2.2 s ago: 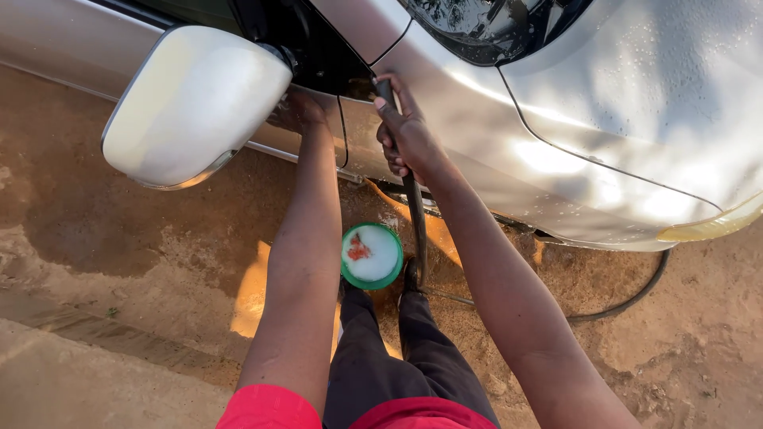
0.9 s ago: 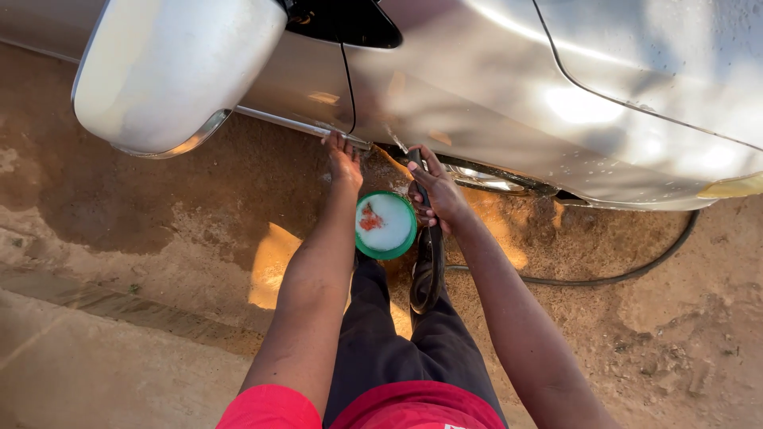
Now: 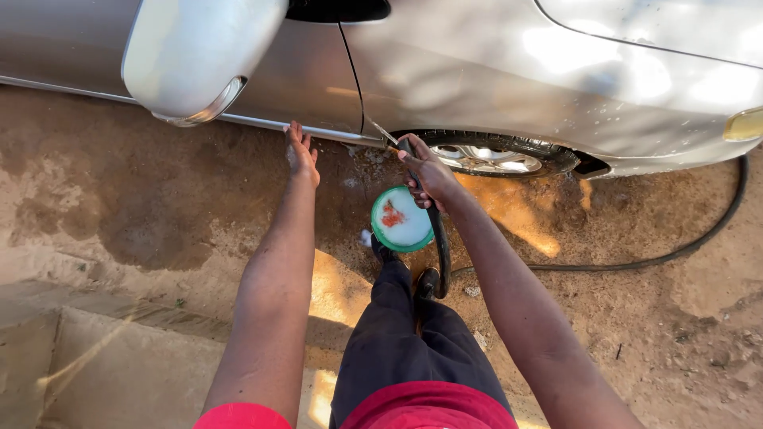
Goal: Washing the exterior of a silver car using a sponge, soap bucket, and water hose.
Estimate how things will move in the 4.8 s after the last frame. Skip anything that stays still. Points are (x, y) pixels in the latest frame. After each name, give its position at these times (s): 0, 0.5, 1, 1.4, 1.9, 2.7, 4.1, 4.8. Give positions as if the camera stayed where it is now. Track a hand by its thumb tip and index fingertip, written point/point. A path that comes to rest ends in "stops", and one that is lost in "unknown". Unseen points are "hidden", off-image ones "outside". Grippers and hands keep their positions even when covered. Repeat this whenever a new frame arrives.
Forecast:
black water hose: (440, 236) (429, 242) (373, 218) (324, 187) (321, 123) (396, 11) outside outside
left hand: (288, 127)/(292, 121) (258, 146)/(270, 144) (244, 97)/(263, 93) (241, 31)/(260, 26) outside outside outside outside
right hand: (400, 151)/(397, 141) (395, 159)/(394, 149) (365, 121)/(376, 105) (329, 83)/(347, 67) outside outside outside outside

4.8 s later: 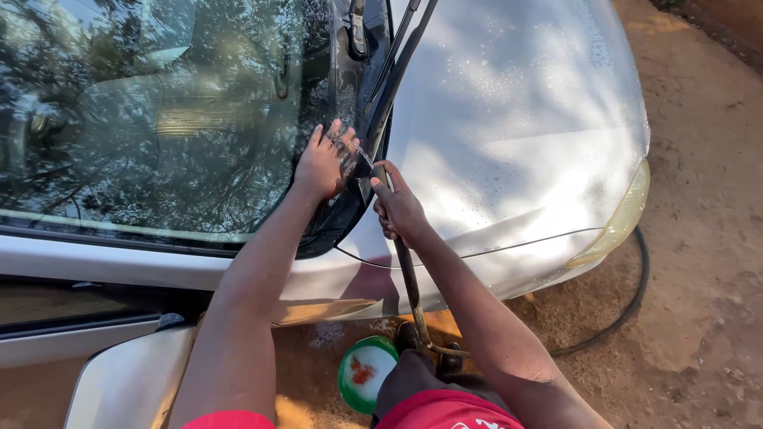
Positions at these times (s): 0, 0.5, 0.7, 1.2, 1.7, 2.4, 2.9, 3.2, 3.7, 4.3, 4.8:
black water hose: (408, 272) (415, 273) (419, 271) (466, 273) (497, 319) (589, 374) (547, 421) (524, 426) outside outside (488, 414)
left hand: (350, 163)/(349, 132) (268, 147)/(244, 109) (264, 123)/(233, 88) (346, 128)/(350, 122) (417, 185)/(388, 158) (515, 266)/(520, 239) (467, 264)/(468, 235) (477, 298)/(495, 273) (426, 316)/(443, 291) (460, 276)/(460, 241) (471, 299)/(472, 257)
right hand: (369, 184)/(368, 168) (371, 194)/(367, 180) (378, 186)/(376, 170) (430, 185)/(426, 170) (464, 233)/(456, 213) (566, 291)/(545, 270) (518, 342)/(506, 315) (523, 344)/(514, 323) (459, 371)/(452, 352) (534, 353)/(528, 332) (498, 329)/(492, 309)

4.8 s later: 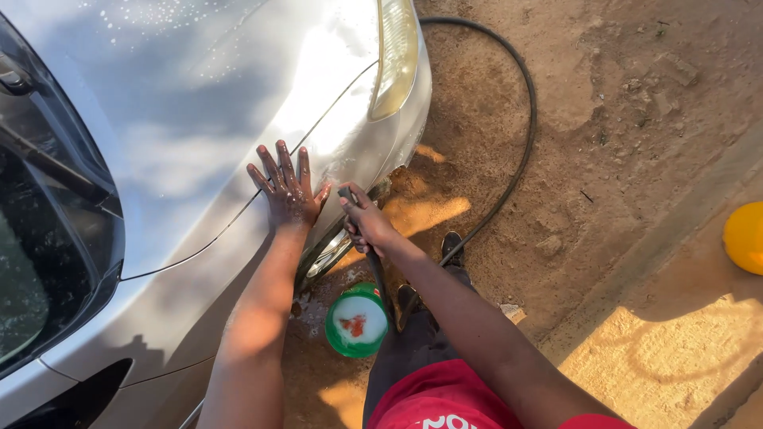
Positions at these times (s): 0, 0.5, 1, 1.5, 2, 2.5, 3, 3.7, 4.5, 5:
black water hose: (379, 274) (404, 241) (397, 215) (405, 187) (386, 173) (374, 170) (387, 171) (405, 172) (416, 145) (438, 117)
left hand: (331, 186)/(301, 147) (363, 157)/(342, 114) (367, 138)/(378, 101) (372, 105)/(381, 78) (382, 92)/(387, 55) (374, 111)/(390, 75) (383, 80)/(384, 42) (362, 117)/(379, 92) (364, 61)/(362, 24) (360, 52)/(337, 14)
right hand: (347, 198)/(343, 184) (380, 161)/(374, 152) (376, 136)/(370, 128) (392, 107)/(385, 102) (389, 99)/(386, 98) (391, 94)/(385, 96) (391, 100)/(386, 97) (395, 100)/(387, 100) (403, 53)/(394, 53) (394, 22)/(383, 29)

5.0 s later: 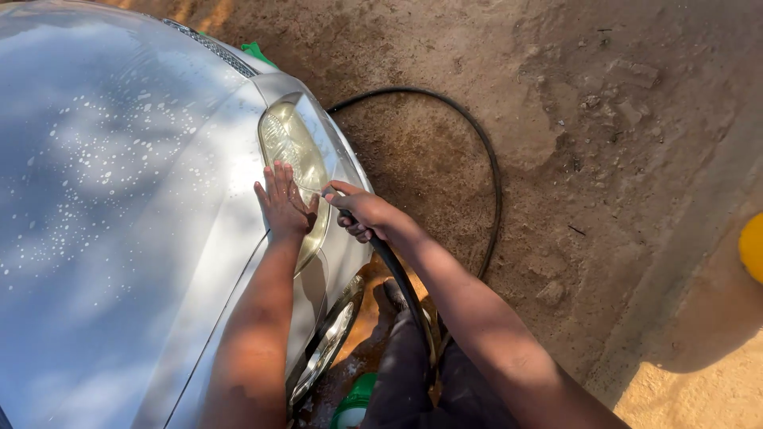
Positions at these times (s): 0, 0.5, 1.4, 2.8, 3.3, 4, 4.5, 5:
black water hose: (398, 272) (378, 273) (423, 188) (404, 141) (337, 163) (266, 219) (274, 206) (357, 141)
left hand: (314, 191)/(282, 163) (311, 178)/(286, 152) (346, 139)/(326, 114) (329, 178)/(292, 183) (205, 279)/(179, 307) (154, 310)/(134, 342) (142, 248)/(116, 273) (292, 114)/(253, 99)
right hand: (328, 195)/(322, 196) (311, 201)/(309, 199) (336, 140)/(338, 135) (303, 170)/(301, 180) (234, 167)/(238, 167) (146, 253)/(150, 244) (164, 235)/(173, 238) (263, 125)/(267, 124)

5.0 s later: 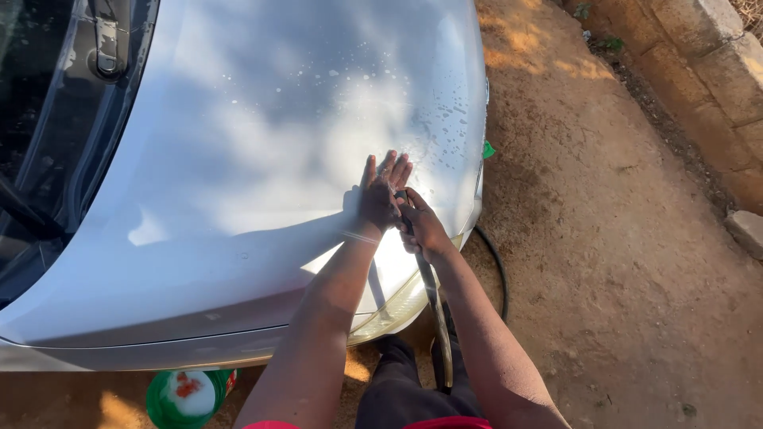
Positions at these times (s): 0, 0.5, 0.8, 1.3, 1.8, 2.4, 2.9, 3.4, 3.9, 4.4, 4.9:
black water hose: (429, 281) (436, 304) (455, 306) (419, 314) (387, 326) (455, 351) (519, 365) (482, 387) (430, 395) (383, 413) (353, 408)
left hand: (409, 192)/(404, 156) (256, 172)/(225, 152) (386, 217)/(379, 182) (280, 203)/(252, 181) (161, 234)/(118, 242) (327, 259)/(289, 260) (441, 283)/(437, 261) (384, 322)/(366, 299) (342, 349)/(336, 326) (316, 355)/(314, 335) (291, 342)/(291, 327)
right hand: (400, 200)/(396, 190) (397, 226)/(391, 216) (419, 236)/(410, 220) (366, 251)/(375, 267) (308, 279)/(299, 259) (395, 295)/(382, 285) (494, 292)/(480, 281) (456, 309)/(446, 298) (419, 318)/(419, 299) (365, 331)/(361, 312) (327, 324)/(329, 297)

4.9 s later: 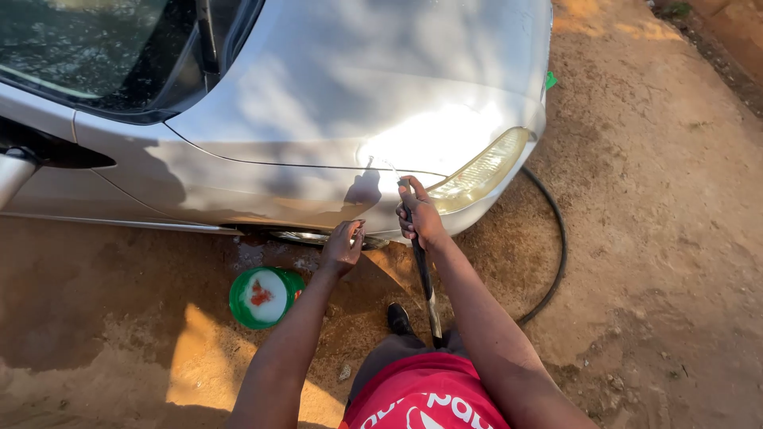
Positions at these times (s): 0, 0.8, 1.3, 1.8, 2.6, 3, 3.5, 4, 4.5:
black water hose: (423, 267) (353, 217) (270, 185) (299, 178) (347, 243) (378, 258) (393, 253) (431, 218) (545, 195)
left hand: (362, 231)/(361, 220) (287, 157)/(271, 133) (245, 92)/(219, 63) (280, 65)/(256, 32) (350, 146)/(355, 116) (378, 185)/(382, 149) (372, 184)/(380, 140) (431, 155)/(440, 119) (503, 128)/(506, 94)
right hand: (400, 187)/(399, 175) (323, 128)/(322, 125) (240, 114)/(245, 104) (296, 97)/(303, 92) (365, 173)/(365, 168) (402, 196)/(400, 191) (413, 186)/(410, 183) (449, 154)/(445, 151) (549, 128)/(540, 125)

